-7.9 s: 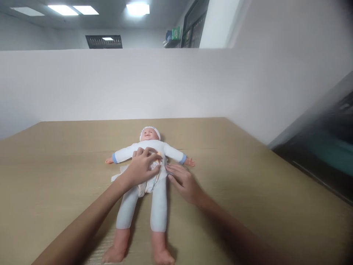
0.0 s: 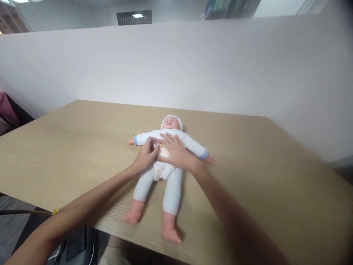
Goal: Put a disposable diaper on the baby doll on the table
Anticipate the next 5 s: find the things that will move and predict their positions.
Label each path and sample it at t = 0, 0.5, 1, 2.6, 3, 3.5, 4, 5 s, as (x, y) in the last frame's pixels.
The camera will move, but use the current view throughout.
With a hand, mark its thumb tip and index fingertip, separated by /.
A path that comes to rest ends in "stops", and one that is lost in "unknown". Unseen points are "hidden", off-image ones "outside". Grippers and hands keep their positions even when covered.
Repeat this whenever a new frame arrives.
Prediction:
left hand: (159, 145)/(159, 143) (162, 145)/(155, 147) (161, 144)/(156, 145) (156, 172)/(152, 168) (155, 172)/(148, 166) (156, 172)/(149, 164) (156, 173)/(156, 171) (153, 159)/(151, 169)
right hand: (155, 157)/(156, 141) (154, 158)/(156, 142) (158, 150)/(155, 140) (167, 178)/(172, 170) (169, 177)/(179, 171) (171, 175)/(180, 173) (169, 178)/(172, 174) (171, 167)/(179, 179)

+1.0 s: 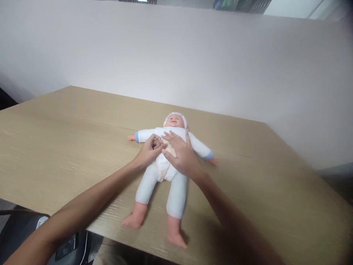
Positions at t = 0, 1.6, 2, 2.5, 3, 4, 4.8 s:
left hand: (167, 143)/(160, 144) (161, 173)/(155, 168) (160, 173)/(150, 165) (159, 172)/(151, 163) (161, 174)/(159, 171) (158, 159)/(154, 168) (160, 171)/(160, 169)
right hand: (163, 149)/(160, 138) (171, 179)/(177, 170) (174, 178)/(184, 172) (176, 176)/(184, 174) (174, 180)/(176, 175) (178, 168)/(183, 180) (175, 178)/(176, 178)

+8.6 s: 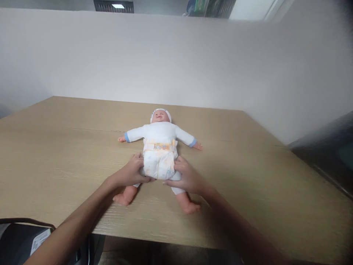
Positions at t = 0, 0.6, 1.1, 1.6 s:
left hand: (154, 179)/(153, 173) (151, 179)/(152, 171) (156, 174)/(157, 162) (151, 157)/(153, 164)
right hand: (163, 183)/(161, 171) (162, 181)/(160, 169) (161, 176)/(160, 168) (165, 165)/(164, 173)

